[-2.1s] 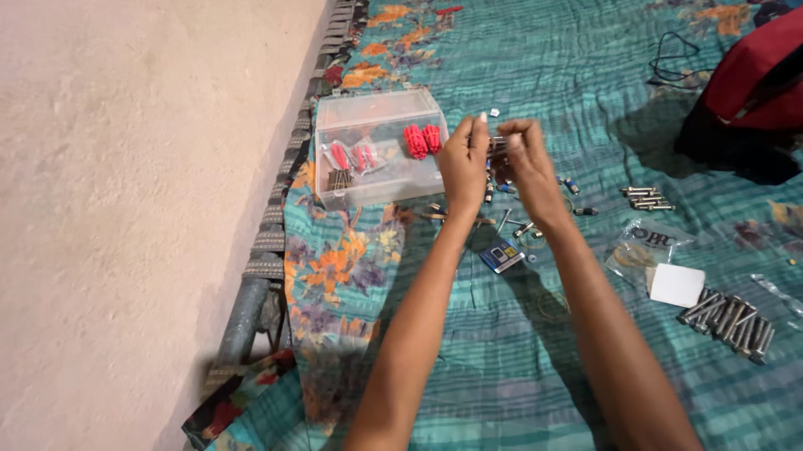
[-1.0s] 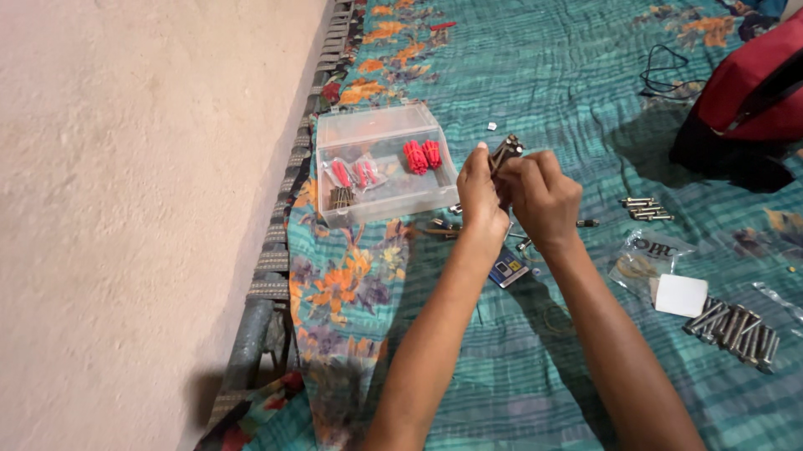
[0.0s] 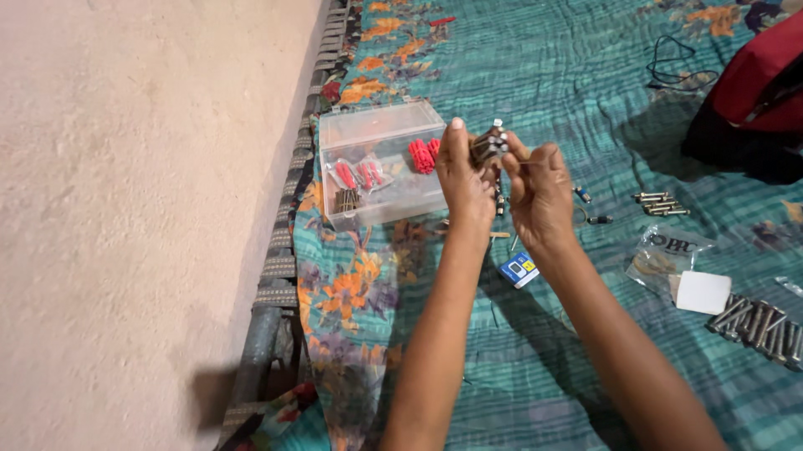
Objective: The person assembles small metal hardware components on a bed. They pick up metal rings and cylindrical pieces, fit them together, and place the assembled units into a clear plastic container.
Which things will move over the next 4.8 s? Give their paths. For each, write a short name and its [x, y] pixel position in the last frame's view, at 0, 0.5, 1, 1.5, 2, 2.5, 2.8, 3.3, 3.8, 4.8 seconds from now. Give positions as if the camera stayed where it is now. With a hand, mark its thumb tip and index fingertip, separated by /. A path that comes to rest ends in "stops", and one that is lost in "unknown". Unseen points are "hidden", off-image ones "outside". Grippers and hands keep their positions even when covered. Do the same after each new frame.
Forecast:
small bundle of metal screws: [488, 148] [493, 148] [508, 159] [447, 140] [358, 183] [359, 191] stops
long steel screw: [513, 230] [513, 230] [513, 230] [513, 230] [513, 230] [513, 230] [513, 230] [513, 230] [513, 230] [536, 202]
thin steel screw: hidden hidden [535, 204] [535, 204] [535, 204] [535, 204] [535, 204] [535, 204] [529, 202] [518, 198]
left hand: [452, 123]/[469, 148] [460, 122]/[472, 148] [499, 129]/[495, 130] [429, 118]/[429, 128] [346, 172]/[351, 179] [374, 170]/[375, 172] [442, 206]/[440, 199] [468, 211]/[457, 201] [460, 229]/[455, 217] [500, 204]/[495, 199]
right hand: [536, 149]/[535, 157] [510, 164]/[503, 124] [502, 167]/[501, 145] [444, 145]/[442, 142] [366, 170]/[364, 171] [386, 192]/[386, 176] [484, 164]/[482, 160] [569, 212]/[562, 209] [532, 230]/[533, 218] [554, 201]/[553, 188]

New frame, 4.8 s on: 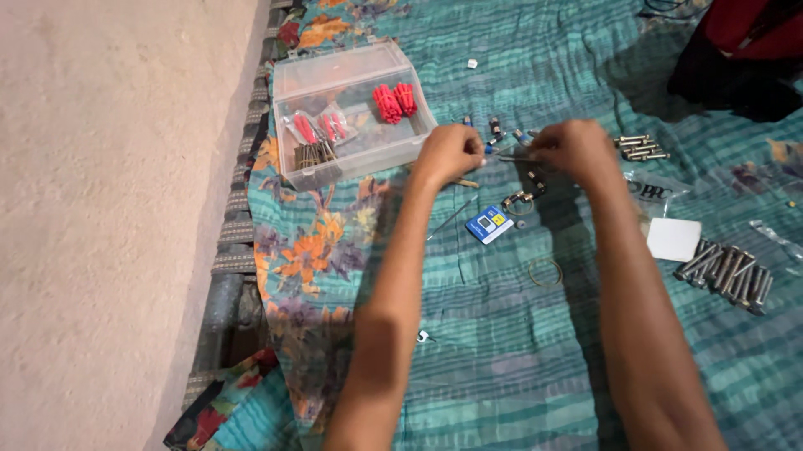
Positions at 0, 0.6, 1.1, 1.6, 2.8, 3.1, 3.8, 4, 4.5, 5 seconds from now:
bunch of large steel bolts: [726, 273] [726, 273] [726, 273] [726, 273] [726, 273] [726, 273] [726, 273] [726, 273] [732, 255] [726, 242]
clear printed bag of rubber bands: [654, 197] [654, 197] [654, 197] [654, 197] [596, 156] [580, 151] [609, 175] [663, 183] [624, 177] [624, 177]
long steel screw: [517, 158] [631, 77] outside [764, 248] hidden hidden hidden hidden hidden hidden
thin steel screw: [497, 153] [555, 139] [700, 234] hidden hidden hidden hidden hidden hidden hidden
left hand: [479, 161]/[475, 155] [548, 154]/[548, 139] [686, 249]/[698, 233] [703, 254]/[707, 237] [564, 166]/[565, 141] [550, 158]/[554, 140] [619, 162]/[603, 163] [675, 188]/[668, 179] [765, 266]/[688, 240] [711, 251]/[687, 238]
right hand: [537, 157]/[537, 143] [619, 100]/[629, 85] [768, 250]/[770, 233] [750, 255]/[756, 237] [682, 179]/[698, 158] [614, 194]/[613, 188] [622, 180]/[621, 183] [694, 176]/[695, 174] [790, 225]/[782, 226] [782, 224]/[781, 226]

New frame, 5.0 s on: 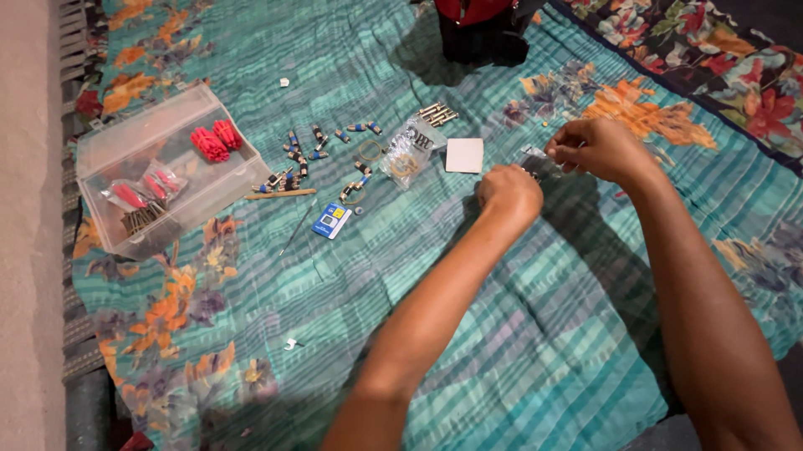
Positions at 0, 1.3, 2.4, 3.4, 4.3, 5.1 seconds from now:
bunch of large steel bolts: [527, 177] [515, 153] [322, 151] [338, 146] [323, 139] [319, 135]
thin yellow rubber band: [552, 155] [549, 129] hidden hidden hidden hidden
left hand: [526, 187]/[511, 182] [515, 169]/[511, 164] [342, 170]/[346, 165] [314, 118]/[323, 137] [304, 119]/[312, 134] [293, 111]/[304, 129]
right hand: [551, 150]/[554, 152] [553, 123]/[549, 129] [313, 150]/[306, 136] [339, 127]/[345, 135] [326, 124]/[334, 133] [297, 132]/[330, 128]

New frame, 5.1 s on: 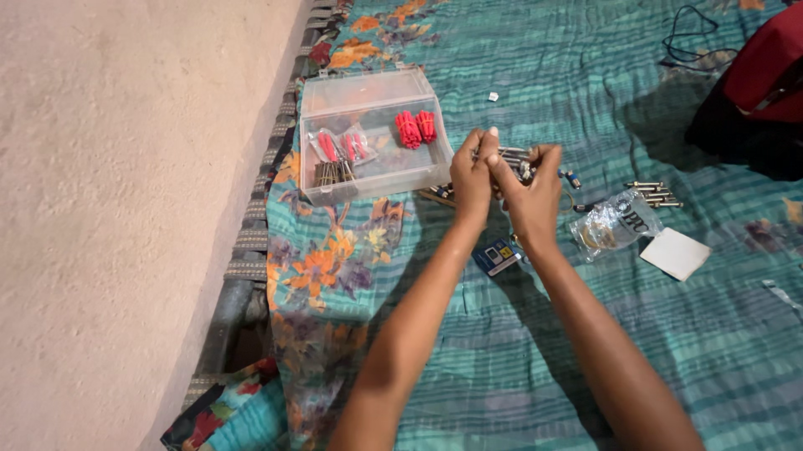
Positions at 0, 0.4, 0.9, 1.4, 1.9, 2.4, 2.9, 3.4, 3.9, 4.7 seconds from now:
bunch of large steel bolts: [512, 164] [502, 159] [512, 162] [426, 133] [475, 127] [504, 146] [535, 165] [531, 159] [531, 155] [367, 164]
thin yellow rubber band: hidden hidden hidden [471, 199] [522, 147] [537, 129] [549, 159] hidden hidden hidden
left hand: [492, 130]/[492, 150] [486, 130]/[488, 143] [497, 134]/[502, 146] [420, 124]/[432, 130] [440, 88]/[461, 110] [490, 110]/[488, 121] [519, 122]/[520, 140] [517, 137]/[516, 142] [511, 146]/[517, 144] [334, 139]/[338, 142]
right hand: [494, 155]/[526, 161] [480, 170]/[509, 149] [488, 168]/[519, 152] [498, 215]/[478, 215] [499, 157]/[511, 103] [514, 145]/[518, 107] [563, 131]/[548, 138] [556, 128]/[542, 151] [536, 131]/[543, 149] [377, 169]/[403, 171]

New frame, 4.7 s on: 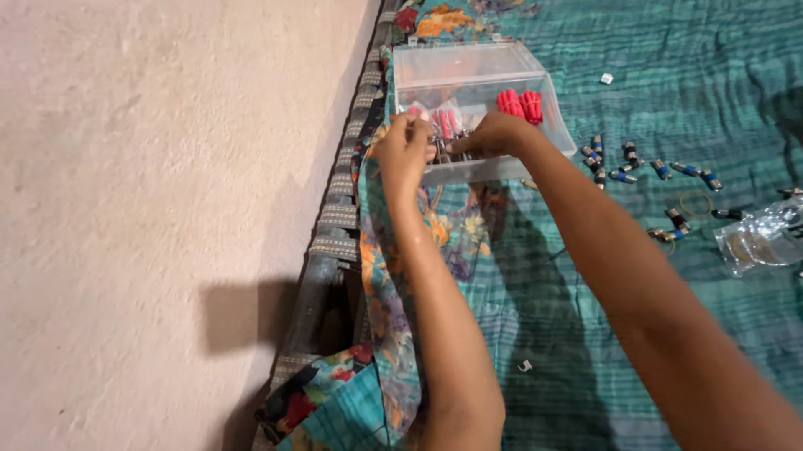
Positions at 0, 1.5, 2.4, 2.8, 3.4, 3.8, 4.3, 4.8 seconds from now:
bunch of large steel bolts: [449, 145] [466, 137] stops
bunch of black metal cable connectors: hidden [557, 177] [601, 166] [606, 171] [617, 180] stops
left hand: [423, 117]/[424, 121] [541, 157]/[543, 157] [585, 168]/[576, 160] [585, 180]/[579, 163] [600, 195]/[591, 174] [598, 188]/[607, 171] [601, 187]/[605, 171] [603, 180]/[604, 169]
right hand: [455, 151]/[481, 154] [552, 193]/[563, 182] [619, 177]/[624, 171] [628, 180]/[631, 173] [620, 201]/[615, 174] [622, 193]/[619, 170] [616, 193]/[622, 169] [624, 188]/[624, 170]

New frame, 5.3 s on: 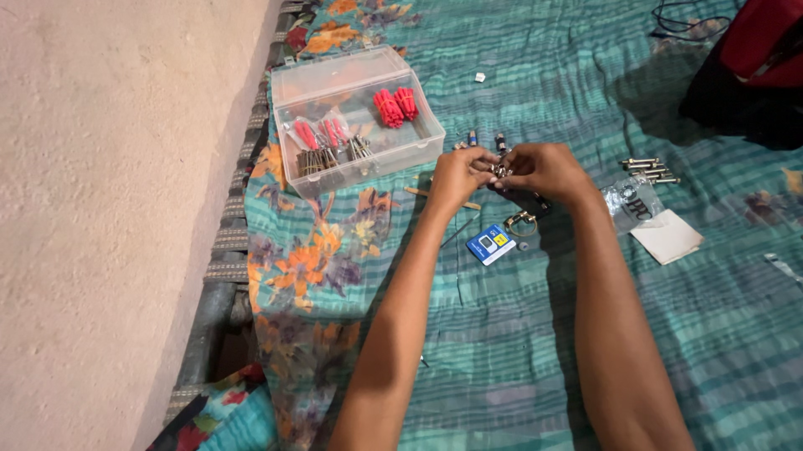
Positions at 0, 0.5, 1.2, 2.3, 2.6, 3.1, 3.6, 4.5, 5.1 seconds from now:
bunch of black metal cable connectors: [501, 172] [503, 177] [571, 260] [566, 263] [571, 261] [570, 260] [573, 265] [576, 255] [576, 253]
black metal cable connector: [512, 220] [512, 220] [512, 220] [510, 215] [510, 213] [512, 182] [523, 213] [539, 249] [560, 243]
left hand: [493, 176]/[496, 158] [495, 183]/[495, 169] [556, 261]/[559, 248] [523, 213]/[525, 205] [522, 220]/[522, 205] [522, 197]/[514, 175] [538, 231]/[516, 206] [547, 266]/[550, 247] [571, 255]/[571, 231]
right hand: [503, 187]/[509, 169] [505, 190]/[510, 167] [562, 275]/[575, 258] [570, 288]/[568, 240] [568, 290]/[560, 246] [566, 278]/[558, 249] [561, 276]/[553, 252] [568, 265]/[571, 244] [567, 265]/[574, 239]

